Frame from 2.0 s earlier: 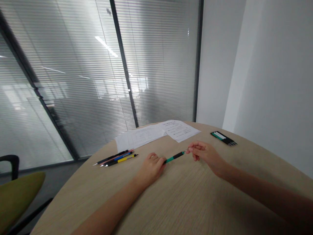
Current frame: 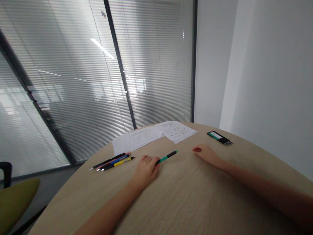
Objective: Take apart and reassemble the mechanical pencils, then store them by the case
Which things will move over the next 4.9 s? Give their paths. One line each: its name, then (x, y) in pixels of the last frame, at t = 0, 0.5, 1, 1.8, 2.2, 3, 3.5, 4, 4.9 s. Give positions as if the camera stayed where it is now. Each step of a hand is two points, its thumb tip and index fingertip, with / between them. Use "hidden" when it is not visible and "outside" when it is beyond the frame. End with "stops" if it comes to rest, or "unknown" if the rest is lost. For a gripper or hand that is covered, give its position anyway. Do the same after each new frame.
green and black mechanical pencil: (165, 158) (168, 162) (167, 161) (167, 160) (168, 162) (172, 165) (169, 161) stops
left hand: (158, 164)/(160, 162) (160, 166)/(161, 164) (159, 165)/(161, 163) (159, 165)/(161, 163) (160, 165)/(161, 164) (164, 169)/(164, 167) (161, 167)/(162, 165) stops
right hand: (195, 153)/(192, 152) (185, 157)/(184, 156) (185, 157)/(184, 156) (185, 159)/(184, 157) (184, 161)/(183, 159) (186, 155)/(188, 169) (184, 160)/(183, 159) (185, 157)/(183, 157) (185, 158)/(185, 162)

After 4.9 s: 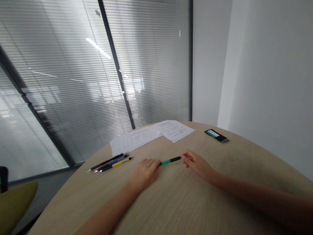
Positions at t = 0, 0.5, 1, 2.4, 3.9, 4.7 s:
green and black mechanical pencil: (167, 161) (166, 160) (168, 163) (175, 174) (204, 143) (204, 145)
left hand: (159, 167)/(161, 164) (158, 166)/(160, 164) (160, 168)/(161, 165) (173, 178)/(176, 175) (165, 171)/(161, 160) unknown
right hand: (183, 157)/(183, 161) (183, 155)/(182, 161) (183, 160)/(187, 166) (178, 173)/(170, 169) (203, 123)/(208, 138) (203, 122)/(209, 139)

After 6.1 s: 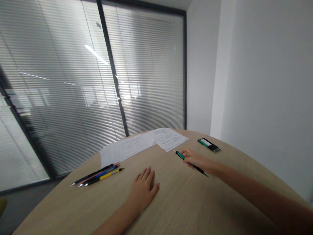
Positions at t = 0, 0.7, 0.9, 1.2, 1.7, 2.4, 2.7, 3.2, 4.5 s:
green and black mechanical pencil: (190, 163) (197, 145) (197, 145) (200, 146) (202, 148) (206, 148) stops
right hand: (185, 161)/(181, 157) (200, 144)/(197, 146) (200, 145)/(198, 146) (204, 148)/(205, 150) (209, 153)/(211, 155) (211, 152)/(214, 155) (212, 152)/(215, 154) (212, 152)/(215, 154) (168, 183)/(165, 170)

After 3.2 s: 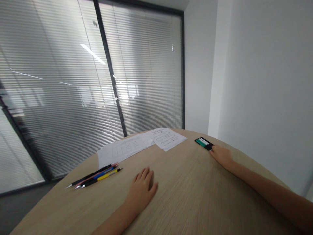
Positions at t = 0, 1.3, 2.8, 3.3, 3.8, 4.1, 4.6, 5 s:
black mechanical pencil: (90, 176) (90, 176) (101, 170) (99, 168) (105, 154) (123, 158) (121, 173) (121, 174)
left hand: (156, 183)/(152, 172) (156, 184)/(154, 173) (101, 171)/(101, 172) (101, 168)/(99, 170) (107, 147)/(106, 148) (121, 150)/(121, 148) (121, 148)/(119, 160) (120, 149)/(118, 159)
right hand: (210, 151)/(213, 153) (167, 182)/(164, 169) stops

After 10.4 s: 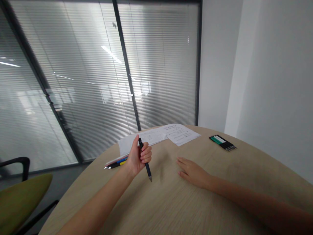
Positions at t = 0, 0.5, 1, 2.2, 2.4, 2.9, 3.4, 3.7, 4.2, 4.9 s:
black mechanical pencil: (145, 160) (145, 160) (145, 161) (165, 161) (167, 156) (170, 157) (172, 161) stops
left hand: (139, 136)/(140, 151) (136, 136)/(141, 149) (142, 138)/(141, 149) (164, 156)/(161, 153) (162, 154)/(163, 156) (164, 162)/(164, 161) (166, 165)/(164, 169) (166, 165)/(163, 170) (165, 162)/(163, 173) (164, 159)/(160, 173)
right hand: (180, 173)/(176, 162) (180, 173)/(176, 162) (180, 173)/(177, 162) (179, 170)/(180, 173) (182, 161)/(182, 166) (186, 155)/(186, 159) (187, 154)/(188, 161) (187, 153)/(190, 162) stops

